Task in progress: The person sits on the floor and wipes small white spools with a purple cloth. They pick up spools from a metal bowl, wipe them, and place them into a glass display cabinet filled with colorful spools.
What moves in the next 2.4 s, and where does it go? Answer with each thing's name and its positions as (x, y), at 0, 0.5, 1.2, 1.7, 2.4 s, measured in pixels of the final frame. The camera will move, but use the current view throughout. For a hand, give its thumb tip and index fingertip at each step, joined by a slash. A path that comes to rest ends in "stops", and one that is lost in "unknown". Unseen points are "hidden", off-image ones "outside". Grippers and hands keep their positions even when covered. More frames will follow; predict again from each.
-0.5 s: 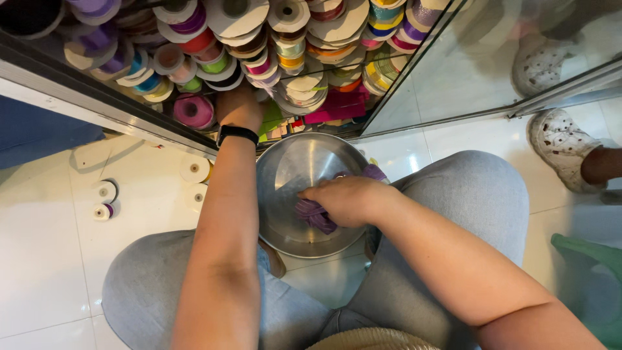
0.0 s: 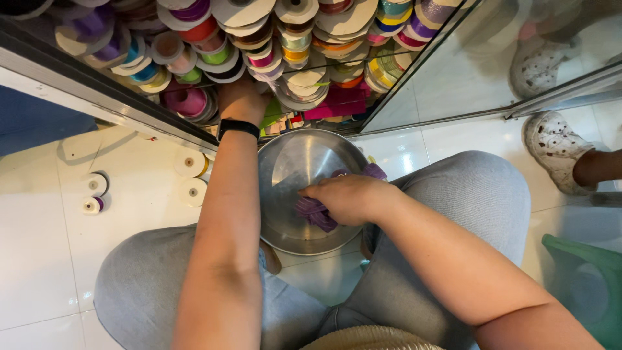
left hand: (267, 93)/(255, 92) (275, 134)/(252, 120) (244, 116)/(229, 106) (241, 223)/(252, 208) (201, 245)/(186, 223)
right hand: (333, 216)/(310, 202) (334, 218)/(310, 205) (336, 216)/(309, 202) (329, 216)/(301, 222) (317, 216)/(318, 202)

